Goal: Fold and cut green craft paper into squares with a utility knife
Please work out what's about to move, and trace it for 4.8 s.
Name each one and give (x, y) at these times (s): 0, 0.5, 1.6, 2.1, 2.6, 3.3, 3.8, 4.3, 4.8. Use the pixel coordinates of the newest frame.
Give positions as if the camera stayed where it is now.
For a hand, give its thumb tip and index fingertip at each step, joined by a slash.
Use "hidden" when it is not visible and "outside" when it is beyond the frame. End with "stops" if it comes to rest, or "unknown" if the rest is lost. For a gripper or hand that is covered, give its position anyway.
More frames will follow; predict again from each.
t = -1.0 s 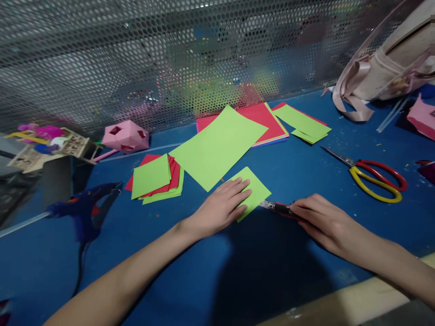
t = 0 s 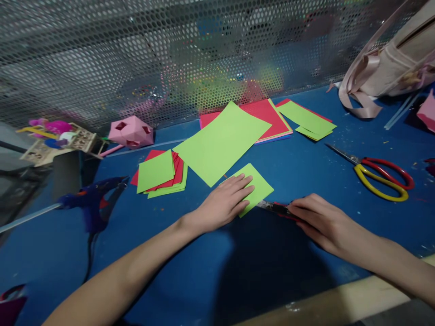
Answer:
red and black utility knife: (286, 212) (278, 214) (268, 220) (261, 222) (261, 223) (301, 180) (327, 202) stops
small green paper square: (251, 188) (249, 188) (246, 190) (244, 189) (245, 190) (240, 192) (240, 192) (231, 189) (232, 188)
left hand: (248, 202)/(254, 188) (246, 200)/(254, 189) (246, 200)/(254, 189) (247, 200)/(254, 188) (247, 200)/(254, 188) (249, 204)/(245, 178) (253, 211)/(246, 179) (250, 211)/(247, 180) (249, 209)/(245, 173)
right hand: (301, 221)/(285, 213) (300, 224)/(281, 214) (293, 229)/(274, 218) (291, 231)/(272, 220) (288, 231)/(271, 222) (315, 187)/(308, 176) (268, 174)/(259, 165) (243, 154)/(243, 152) (250, 172)/(245, 156)

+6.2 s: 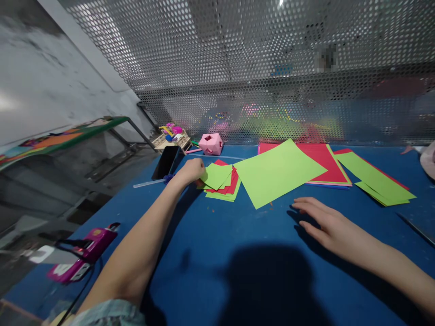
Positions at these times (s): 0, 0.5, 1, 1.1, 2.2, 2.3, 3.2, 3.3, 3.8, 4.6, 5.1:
red and black utility knife: (424, 292) (424, 292) (424, 292) (424, 292) (372, 205) (371, 203) (393, 221) stops
large green paper sheet: (278, 170) (278, 170) (278, 170) (278, 170) (286, 175) (289, 175) (311, 254) (307, 252) (313, 231) (310, 250) (313, 250)
left hand: (203, 173)/(206, 173) (211, 172)/(208, 172) (250, 177)/(250, 165) (251, 173)/(250, 162) (262, 157)/(259, 156) (261, 158)/(259, 159) (272, 202)/(279, 202) (275, 194)/(280, 192) (265, 196)/(272, 183) (245, 219)/(247, 211) (251, 201)/(253, 206)
right hand: (302, 221)/(290, 209) (307, 232)/(294, 223) (327, 223)/(320, 217) (326, 222)/(320, 217) (379, 213)/(360, 204) (370, 209)/(358, 198) (299, 211)/(292, 196) (302, 206)/(297, 203) (305, 187)/(304, 185) (325, 248)/(309, 249) (320, 250)/(308, 246)

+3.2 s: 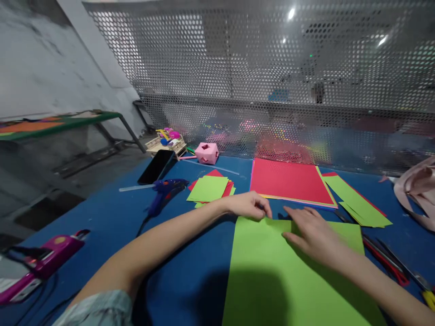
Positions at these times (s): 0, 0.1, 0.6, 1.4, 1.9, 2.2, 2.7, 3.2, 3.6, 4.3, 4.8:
large green paper sheet: (299, 276) (295, 275) (304, 254) (303, 274) (306, 275) (307, 275) (308, 276) (309, 280) stops
left hand: (263, 218)/(270, 219) (266, 211)/(271, 209) (256, 212)/(263, 199) (234, 236)/(237, 227) (242, 216)/(243, 221) (237, 217)/(237, 221) (237, 218)/(241, 219) (238, 218)/(243, 221) (238, 217)/(242, 221) (239, 213)/(242, 215) (239, 213)/(242, 215)
right hand: (289, 230)/(282, 213) (291, 225)/(287, 221) (295, 206)/(295, 203) (312, 271)/(297, 271) (307, 273)/(296, 269) (304, 280)/(290, 271) (309, 285)/(288, 278) (309, 295)/(286, 285) (309, 298)/(287, 288) (303, 292)/(286, 280) (305, 297)/(285, 288)

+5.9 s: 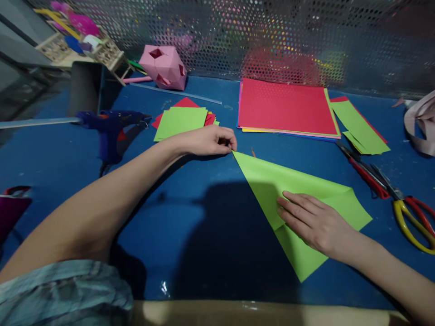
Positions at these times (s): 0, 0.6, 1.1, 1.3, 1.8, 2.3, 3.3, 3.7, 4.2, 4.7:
large green paper sheet: (302, 207) (305, 207) (306, 209) (307, 210) (309, 212) (306, 209) (303, 207) (306, 207) (309, 214) (310, 211)
left hand: (230, 151)/(232, 153) (225, 148)/(232, 150) (254, 187)/(254, 194) (255, 184)/(256, 189) (254, 179)/(252, 180) (263, 195)/(248, 168) (259, 188)/(241, 164) (262, 199)/(247, 172) (271, 213)/(258, 187) (272, 213)/(258, 187)
right hand: (293, 221)/(277, 212) (287, 236)/(276, 219) (286, 238)/(275, 219) (285, 239)/(273, 219) (284, 239)/(273, 219) (285, 239)/(275, 218) (289, 234)/(279, 219) (289, 231)/(279, 218) (288, 195)/(272, 188) (263, 162)/(246, 161)

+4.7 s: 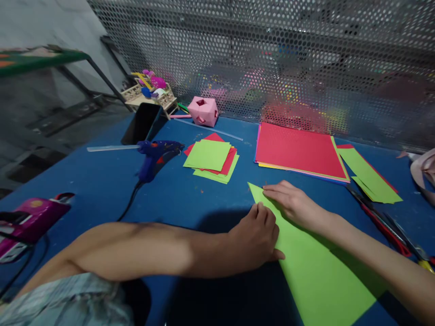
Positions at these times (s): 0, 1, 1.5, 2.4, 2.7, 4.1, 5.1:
large green paper sheet: (325, 258) (324, 257) (317, 251) (314, 254) (316, 255) (319, 255) (315, 255)
right hand: (276, 198)/(260, 195) (267, 192)/(250, 193) (263, 196)/(248, 193) (282, 217)/(266, 205) (265, 212)/(251, 197) (264, 204)/(249, 191) (263, 202)/(248, 193)

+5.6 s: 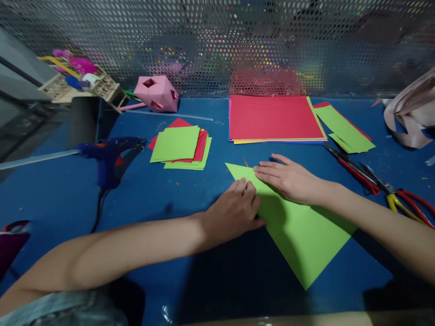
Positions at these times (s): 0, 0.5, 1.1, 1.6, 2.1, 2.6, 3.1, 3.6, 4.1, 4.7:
left hand: (262, 222)/(255, 197) (262, 223)/(253, 197) (261, 222)/(254, 201) (266, 224)/(260, 214) (263, 225)/(259, 215) (262, 226)/(258, 214) (262, 225)/(258, 214) (262, 225)/(258, 214) (264, 226)/(259, 214) (273, 224)/(267, 210)
right hand: (271, 182)/(253, 177) (316, 194)/(295, 186) (321, 202)/(302, 191) (318, 199)/(303, 191) (312, 202)/(302, 197) (299, 231)/(286, 228) (294, 232)/(286, 229) (293, 231)/(285, 230) (294, 231)/(285, 230) (272, 196)/(258, 194)

